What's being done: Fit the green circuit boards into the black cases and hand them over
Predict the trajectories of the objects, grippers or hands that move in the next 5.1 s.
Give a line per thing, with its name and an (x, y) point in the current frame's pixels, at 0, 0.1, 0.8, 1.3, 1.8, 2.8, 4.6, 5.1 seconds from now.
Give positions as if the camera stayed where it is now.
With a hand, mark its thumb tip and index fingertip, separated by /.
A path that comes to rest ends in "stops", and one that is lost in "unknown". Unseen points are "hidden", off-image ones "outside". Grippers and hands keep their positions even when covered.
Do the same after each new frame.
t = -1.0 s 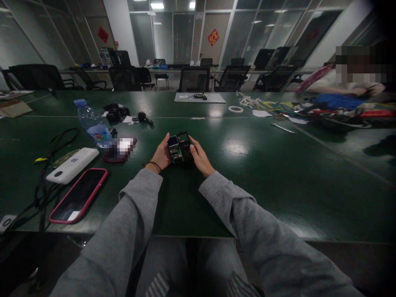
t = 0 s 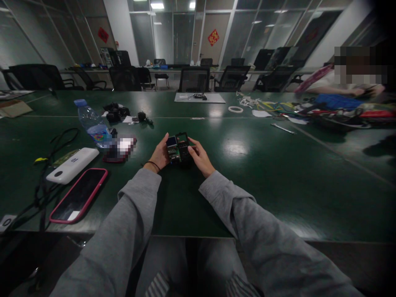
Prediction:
black plastic case with window: (183, 146) (183, 146) (183, 146) (183, 147) (188, 145) (190, 147) hidden (360, 181)

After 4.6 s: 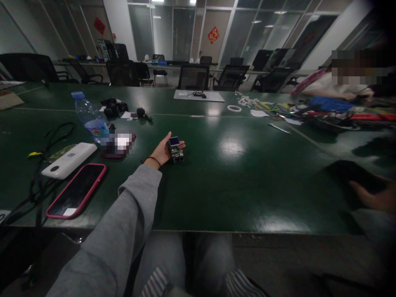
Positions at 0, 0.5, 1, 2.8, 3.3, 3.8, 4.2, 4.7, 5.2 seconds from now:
green circuit board with small screen: (176, 149) (176, 149) (178, 141) hidden hidden hidden (178, 144) (180, 144) (187, 140)
black plastic case with window: hidden (355, 177) (355, 177) (355, 177) (255, 160) (203, 151) (177, 147) (178, 144) (187, 141)
left hand: (172, 132)/(179, 137) (172, 132)/(179, 138) (169, 129)/(179, 134) (170, 134)/(177, 138) (169, 134)/(177, 137) (171, 134)/(178, 137) (176, 134)/(184, 139) (177, 133)/(184, 137) (184, 140)/(182, 139)

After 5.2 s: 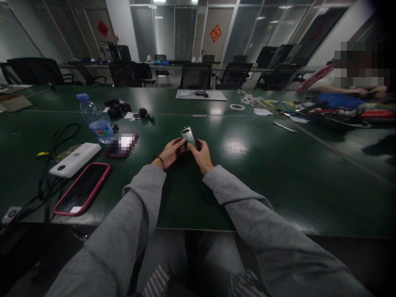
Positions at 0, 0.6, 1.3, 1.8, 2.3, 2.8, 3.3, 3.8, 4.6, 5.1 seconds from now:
green circuit board with small screen: (189, 139) (186, 140) (187, 142) (188, 135) (183, 140) (178, 147) (172, 142) (174, 143) stops
black plastic case with window: (189, 141) (186, 141) (187, 143) (197, 137) (193, 141) (186, 139) (197, 139) (195, 144) (189, 140) (188, 139)
left hand: (185, 140)/(183, 139) (182, 138)/(181, 138) (184, 139)/(182, 136) (188, 141)/(186, 135) (191, 142)/(187, 137) (175, 133)/(181, 138) (162, 131)/(177, 135) (173, 132)/(178, 136) (177, 134)/(181, 138) (177, 134)/(183, 136)
right hand: (188, 144)/(195, 140) (186, 145)/(192, 140) (185, 147)/(189, 140) (192, 144)/(200, 134) (187, 147)/(195, 136) (187, 144)/(194, 132) (196, 144)/(201, 133) (194, 149)/(200, 139) (189, 143)/(193, 137) (187, 144)/(191, 135)

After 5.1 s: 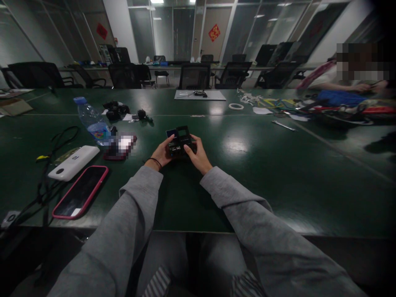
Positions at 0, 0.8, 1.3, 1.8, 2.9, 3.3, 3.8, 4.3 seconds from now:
black plastic case with window: (185, 140) (184, 139) (185, 139) (185, 139) (193, 143) (192, 144) (194, 141) (198, 142)
left hand: (174, 135)/(180, 137) (177, 138)/(179, 137) (176, 137)/(179, 136) (176, 138)/(180, 132) (174, 140)/(168, 141) (180, 143)/(163, 136) (170, 143)/(165, 138) (170, 144)/(165, 140)
right hand: (184, 145)/(189, 136) (184, 145)/(190, 135) (184, 146)/(190, 134) (182, 147)/(190, 134) (196, 142)/(198, 141) (192, 149)/(196, 140) (196, 143)/(199, 139) (202, 140)/(204, 141)

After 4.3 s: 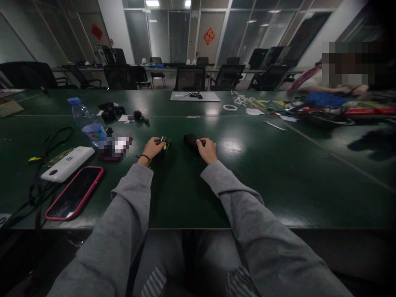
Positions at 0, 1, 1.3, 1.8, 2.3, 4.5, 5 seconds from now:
black plastic case with window: (192, 142) (201, 140) (236, 148) (338, 173) (338, 173) (338, 173) (301, 148)
left hand: (165, 144)/(161, 140) (163, 143)/(160, 140) (163, 143)/(160, 140) (163, 144)/(160, 140) (166, 138)/(164, 135) (171, 141)/(174, 143) (171, 142)/(174, 144)
right hand: (197, 140)/(199, 141) (205, 144)/(211, 135) unknown

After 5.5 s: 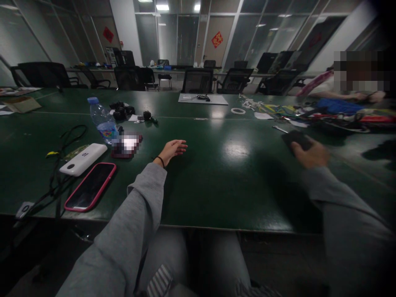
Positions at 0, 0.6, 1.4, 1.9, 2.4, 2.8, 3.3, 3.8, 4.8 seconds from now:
green circuit board with small screen: (299, 139) (185, 142) (189, 142) hidden hidden hidden (177, 150) stops
black plastic case with window: (297, 143) (185, 145) (189, 145) (184, 146) (184, 147) (186, 148) (188, 145) (196, 140) (198, 144)
left hand: (182, 141)/(186, 143) (190, 143)/(185, 139) (188, 138)/(187, 139) (174, 133)/(190, 140) (174, 133)/(192, 142) (175, 134)/(194, 141) (172, 134)/(190, 140) (169, 134)/(186, 140) (168, 135)/(185, 136)
right hand: (279, 143)/(292, 138) (185, 153)/(190, 140) (192, 147)/(196, 144) (183, 154)/(187, 143) (180, 158)/(189, 143) (182, 157)/(189, 144) (186, 153)/(194, 141) (191, 147)/(203, 134) (197, 144)/(211, 134)

